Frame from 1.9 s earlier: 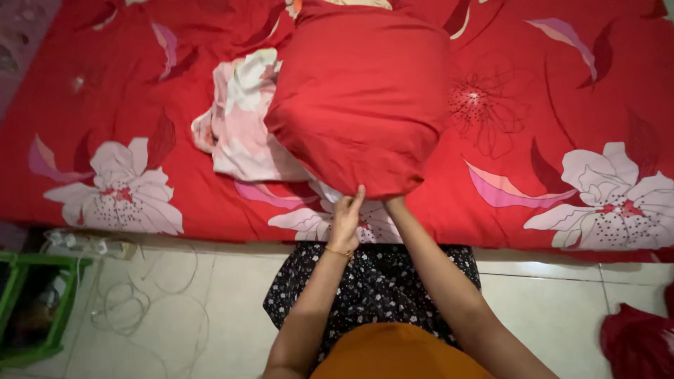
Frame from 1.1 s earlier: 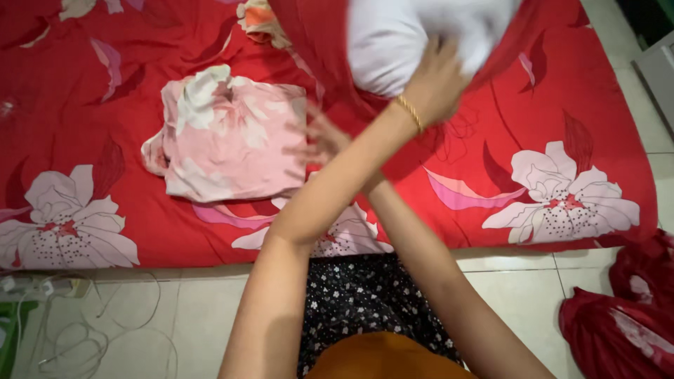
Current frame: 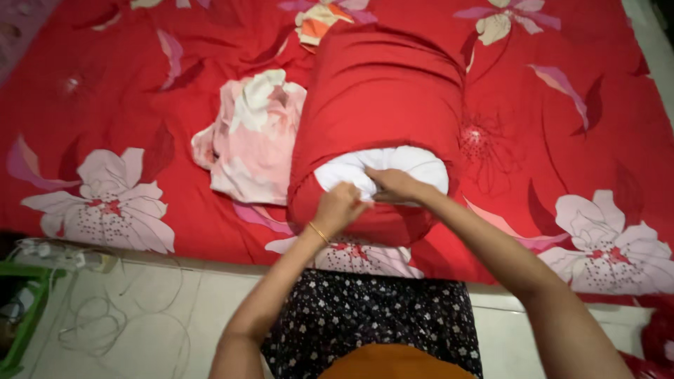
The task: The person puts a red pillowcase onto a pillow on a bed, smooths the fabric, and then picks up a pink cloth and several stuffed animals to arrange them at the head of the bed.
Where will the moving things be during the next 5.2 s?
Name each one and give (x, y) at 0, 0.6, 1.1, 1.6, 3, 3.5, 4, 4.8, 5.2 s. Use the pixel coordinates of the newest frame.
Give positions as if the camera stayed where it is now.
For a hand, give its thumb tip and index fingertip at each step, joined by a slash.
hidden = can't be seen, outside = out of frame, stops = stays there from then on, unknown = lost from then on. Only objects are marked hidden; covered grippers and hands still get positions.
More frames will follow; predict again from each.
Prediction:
pillow in red pillowcase: (377, 128) (381, 129) (377, 156) (366, 169) (332, 161) (308, 173) (308, 180) (325, 187) (325, 187)
left hand: (371, 206)/(355, 201) (373, 134)/(370, 130) (298, 216)/(296, 217) (271, 205)/(252, 198) (297, 238)/(297, 238) (354, 247)/(353, 243) (341, 271)/(341, 268) (351, 153)/(347, 149) (299, 74)/(304, 77)
right hand: (373, 198)/(365, 175) (438, 137)/(435, 125) (407, 258)/(405, 251) (410, 271)/(412, 265) (480, 189)/(477, 187) (480, 215)/(475, 215) (463, 201)/(466, 196) (454, 124)/(453, 128) (450, 81)/(451, 82)

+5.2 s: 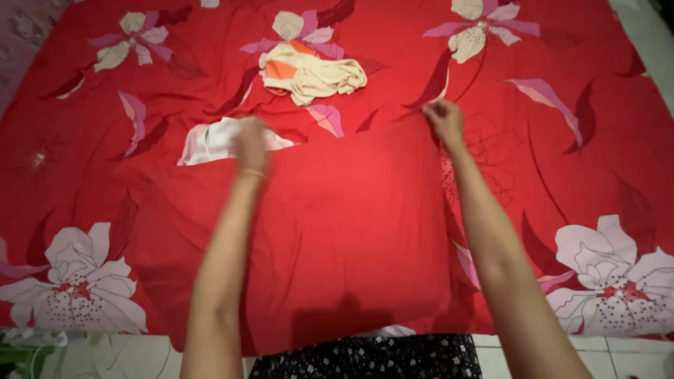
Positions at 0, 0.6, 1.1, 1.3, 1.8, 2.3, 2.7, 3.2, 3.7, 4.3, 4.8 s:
pillow in red pillowcase: (300, 240) (298, 237) (314, 236) (301, 245) (301, 249) (323, 238) (405, 220) (403, 211) (404, 216) (404, 217) (394, 209)
left hand: (258, 124)/(264, 125) (149, 277)/(151, 267) (213, 272)/(210, 263) (184, 278)/(164, 273) (187, 280)/(175, 278) (182, 261)/(197, 247) (345, 248)/(326, 218) (420, 304)/(430, 249) (424, 301)/(431, 247) (438, 289)/(442, 251) (521, 293)/(517, 290)
right hand: (424, 109)/(426, 108) (288, 244)/(322, 237) (373, 249)/(384, 250) (382, 293)/(410, 303) (373, 308)/(399, 293) (487, 211)/(489, 215) (515, 250)/(534, 253) (494, 259)/(502, 268) (498, 287)/(494, 296) (495, 289)/(487, 288) (572, 279)/(568, 285)

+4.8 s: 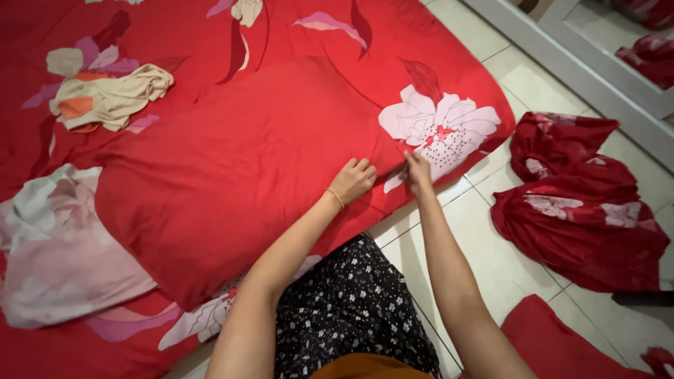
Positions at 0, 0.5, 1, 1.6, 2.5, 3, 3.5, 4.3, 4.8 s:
pillow in red pillowcase: (244, 174) (239, 172) (245, 180) (245, 178) (235, 179) (231, 173) (244, 180) (247, 184) (240, 189)
left hand: (369, 179)/(366, 179) (364, 182)/(357, 178) (357, 182)/(354, 178) (327, 198)/(301, 201) (328, 168)/(327, 163) (326, 138)/(313, 137) (324, 211)/(323, 208) (296, 249)/(289, 246) (260, 229)/(252, 225)
right hand: (404, 149)/(405, 156) (409, 169)/(398, 171) (389, 149)/(386, 155) (394, 160)/(397, 163) (349, 177)/(356, 164) (335, 165)/(345, 171) (351, 197)/(353, 200) (398, 166)/(398, 172) (366, 154)/(378, 148)

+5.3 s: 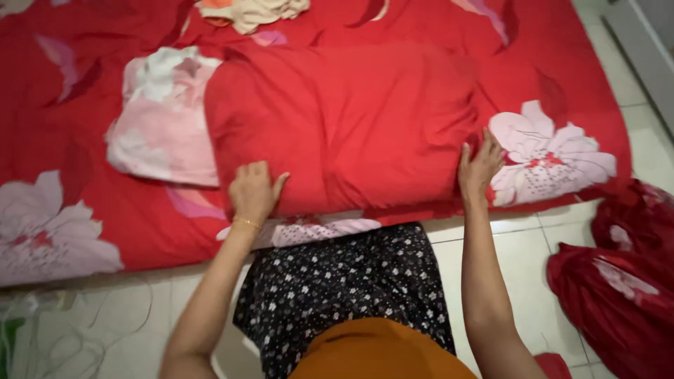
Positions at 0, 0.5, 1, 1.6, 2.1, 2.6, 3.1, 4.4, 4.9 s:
pillow in red pillowcase: (342, 128) (348, 131) (341, 132) (334, 131) (338, 132) (339, 133) (318, 126) (389, 139) (403, 134)
left hand: (286, 176)/(263, 174) (255, 194)/(251, 199) (249, 197)/(226, 203) (208, 182)/(209, 190) (211, 133)/(212, 145) (211, 125)/(213, 130) (170, 134)/(179, 128) (258, 157)/(273, 157) (261, 88)/(271, 99)
right hand: (465, 143)/(487, 130) (377, 150)/(386, 127) (378, 156)/(386, 136) (380, 156)/(387, 139) (350, 156)/(347, 140) (376, 138)/(381, 121) (405, 128)/(408, 118) (511, 73)/(538, 54) (335, 67)/(345, 58)

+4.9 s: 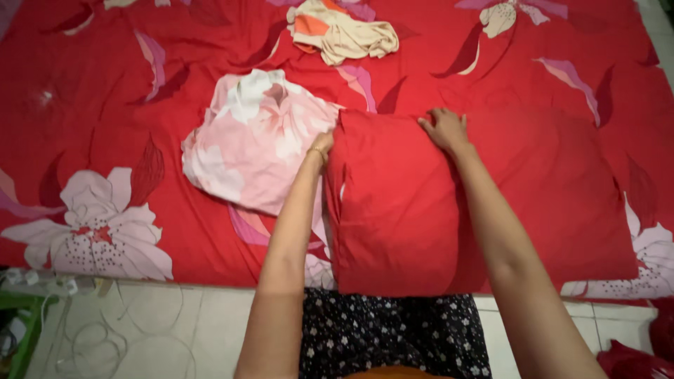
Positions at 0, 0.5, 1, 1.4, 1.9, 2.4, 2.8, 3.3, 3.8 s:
pillow in red pillowcase: (474, 200) (479, 176) (511, 114) (484, 126) (482, 119) (481, 117) (482, 117) (474, 153) (455, 161)
left hand: (335, 123)/(340, 133) (349, 73)/(349, 95) (417, 216)/(405, 218) (408, 210)/(401, 206) (439, 221)/(433, 183) (437, 220)/(435, 183) (431, 217)/(429, 182) (327, 173)/(339, 160) (369, 153)/(364, 147)
right hand: (419, 120)/(430, 112) (490, 85)/(509, 88) (530, 183)/(550, 184) (515, 202)/(522, 207) (517, 166)/(523, 176) (513, 176)/(514, 186) (499, 184)/(497, 194) (469, 260)/(469, 259) (544, 263)/(537, 259)

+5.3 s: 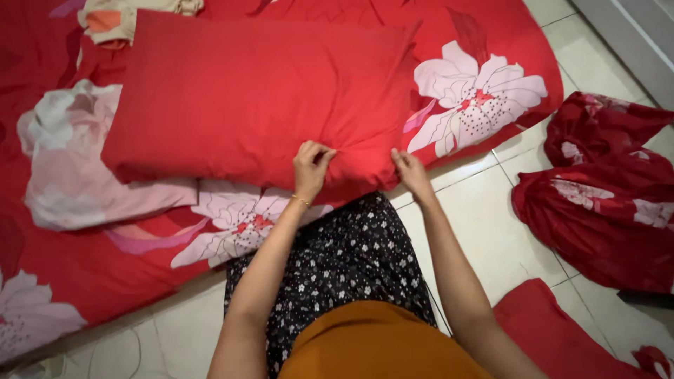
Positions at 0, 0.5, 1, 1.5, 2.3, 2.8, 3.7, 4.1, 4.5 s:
left hand: (332, 153)/(328, 154) (384, 164)/(378, 158) (382, 150)/(380, 143) (398, 165)/(393, 151) (338, 181)/(328, 179) (311, 172)/(309, 169) (380, 167)/(368, 153) (330, 156)/(323, 157) (294, 152)/(265, 149)
right hand: (397, 152)/(391, 163) (447, 142)/(443, 152) (417, 121)/(419, 130) (402, 66)/(407, 65) (376, 142)/(380, 147) (371, 143)/(381, 149) (410, 148)/(410, 162) (406, 156)/(405, 174) (390, 165)/(396, 164)

